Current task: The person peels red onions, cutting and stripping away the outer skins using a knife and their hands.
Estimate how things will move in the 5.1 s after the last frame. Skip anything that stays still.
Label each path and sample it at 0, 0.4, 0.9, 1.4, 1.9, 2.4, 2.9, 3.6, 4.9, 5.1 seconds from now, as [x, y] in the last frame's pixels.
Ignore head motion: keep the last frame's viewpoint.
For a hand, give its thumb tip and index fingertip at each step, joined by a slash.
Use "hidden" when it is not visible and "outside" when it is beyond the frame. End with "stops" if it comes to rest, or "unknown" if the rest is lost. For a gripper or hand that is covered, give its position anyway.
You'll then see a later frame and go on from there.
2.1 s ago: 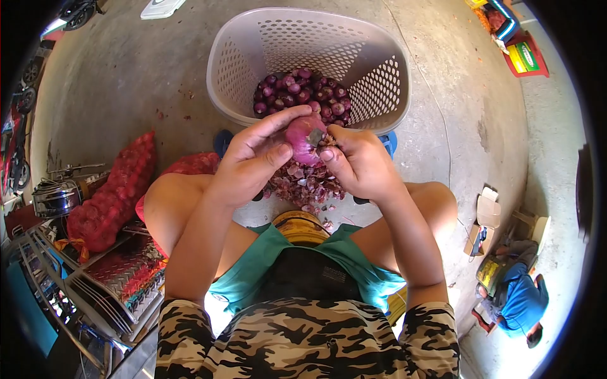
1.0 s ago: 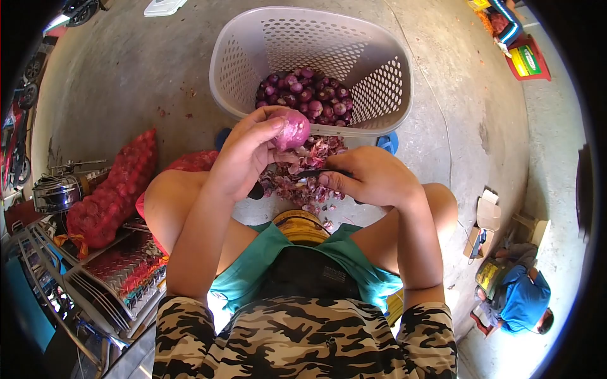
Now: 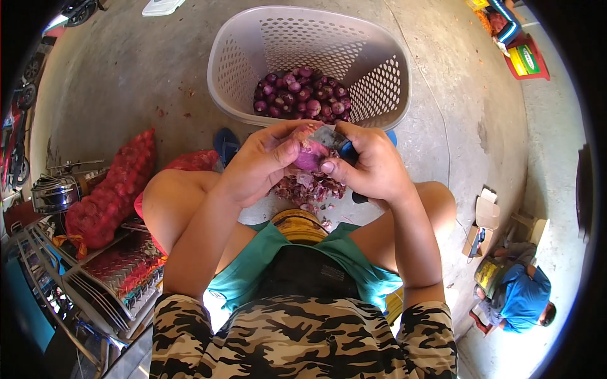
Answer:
red onion: [309, 147] [306, 144] [304, 136] [292, 127] [274, 118] [280, 123] [278, 120] [288, 120] stops
small knife with blue handle: [340, 143] [332, 145] [320, 151] [331, 165] [330, 145] [326, 136] [322, 135] [309, 140] [317, 161] [315, 152]
left hand: [295, 141]/[316, 124] [291, 143]/[313, 121] [286, 136]/[307, 111] [303, 152]/[290, 100] [283, 142]/[278, 95] [293, 144]/[289, 100] [288, 142]/[279, 96] [269, 112]/[286, 106] [284, 134]/[279, 112] [285, 134]/[275, 110]
right hand: [317, 169]/[344, 154] [313, 164]/[327, 150] [317, 157]/[319, 155] [325, 186]/[337, 165] [332, 158]/[338, 155] [330, 149]/[336, 144] [324, 148]/[334, 147] [307, 158]/[317, 154] [309, 150]/[302, 168] [304, 146]/[294, 145]

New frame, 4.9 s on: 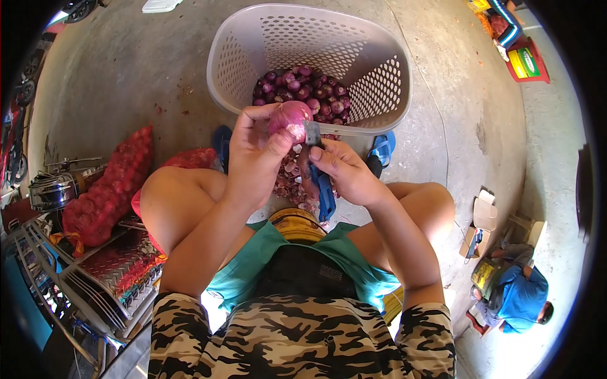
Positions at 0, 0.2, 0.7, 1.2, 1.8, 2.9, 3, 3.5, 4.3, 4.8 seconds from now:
red onion: [291, 121] [290, 122] [300, 126] [303, 131] [301, 133] [308, 140] [309, 141] [295, 129] [306, 131] [304, 131]
small knife with blue handle: [318, 161] [315, 151] [329, 129] [339, 141] [337, 165] [344, 148] [345, 153] [336, 176] [349, 140] [341, 138]
left hand: [285, 132]/[280, 110] [286, 133]/[276, 108] [304, 142]/[285, 104] [311, 157]/[287, 111] [314, 164]/[283, 115] [320, 175]/[299, 123] [321, 176]/[301, 122] [308, 152]/[294, 106] [296, 147]/[289, 123] [305, 153]/[288, 134]
right hand: [309, 149]/[302, 168] [304, 145]/[294, 144] [319, 133]/[314, 143] [317, 148]/[345, 150] [308, 173]/[343, 161] [319, 158]/[350, 152] [319, 163]/[351, 154] [313, 189]/[346, 168] [320, 162]/[350, 143] [315, 149]/[346, 147]

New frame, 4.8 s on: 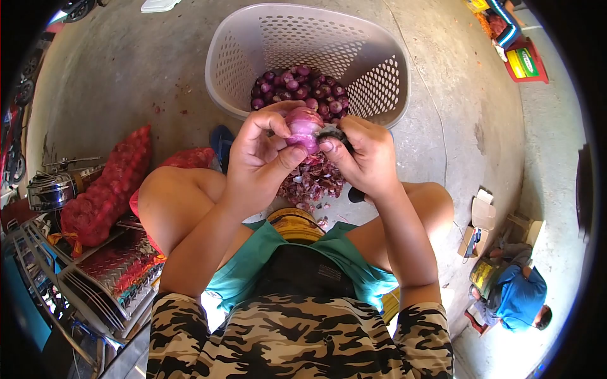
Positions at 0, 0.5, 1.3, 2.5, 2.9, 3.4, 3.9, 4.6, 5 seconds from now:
red onion: [303, 130] [301, 126] [303, 130] [308, 139] [310, 143] [305, 144] [310, 145] [313, 141] [321, 145]
small knife with blue handle: [340, 137] [336, 163] [342, 139] [349, 152] [351, 158] [342, 146] [345, 145] [344, 157] [364, 142]
left hand: [304, 152]/[288, 133] [303, 147]/[290, 120] [300, 152]/[283, 128] [309, 168]/[309, 130] [308, 171]/[310, 137] [312, 170]/[313, 130] [319, 171]/[313, 127] [314, 168]/[313, 147] [315, 171]/[312, 153]
right hand: [314, 148]/[345, 146] [312, 177]/[346, 161] [315, 150]/[346, 143] [319, 164]/[355, 155] [322, 168]/[356, 154] [315, 165]/[343, 144] [317, 161]/[344, 150] [315, 168]/[351, 150] [329, 155]/[330, 113]

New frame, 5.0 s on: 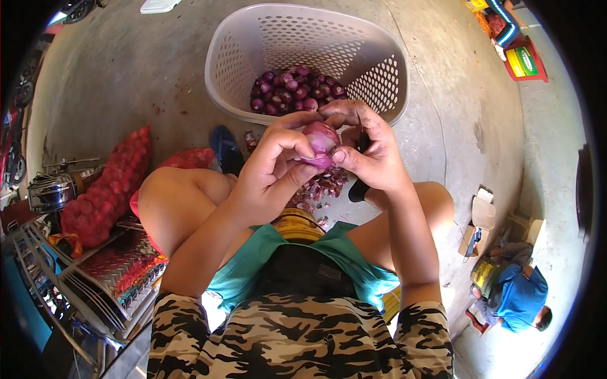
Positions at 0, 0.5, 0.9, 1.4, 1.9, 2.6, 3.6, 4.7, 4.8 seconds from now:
red onion: [320, 143] [327, 139] [330, 135] [322, 134] [316, 130] [319, 131] [326, 131] [322, 131] [318, 131]
small knife with blue handle: [362, 140] [349, 132] [354, 140] [342, 145] [342, 135] stops
left hand: [314, 169]/[311, 152] [317, 164]/[315, 156] [315, 166]/[314, 156] [296, 140]/[298, 123] [291, 133]/[297, 114] [298, 134]/[301, 119] [297, 146]/[301, 120] [291, 128]/[288, 119] [296, 128]/[295, 110]
right hand: [328, 153]/[328, 111] [321, 139]/[325, 115] [332, 125]/[331, 108] [323, 137]/[330, 114] [323, 128]/[318, 112] [298, 148]/[320, 108] [330, 132]/[324, 104] [317, 137]/[323, 105] [316, 136]/[323, 104]

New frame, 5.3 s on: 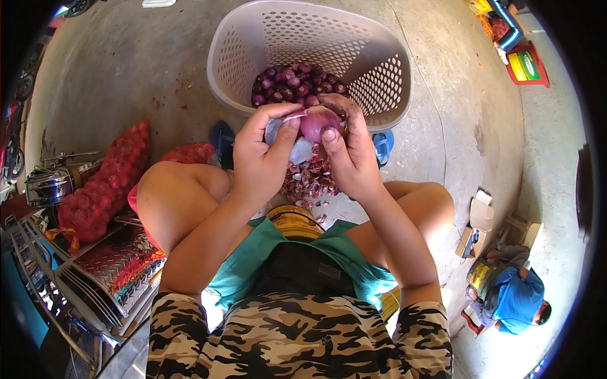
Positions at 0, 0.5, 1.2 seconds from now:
right hand: [322, 128]/[326, 103] [310, 136]/[329, 108] [307, 148]/[327, 118]

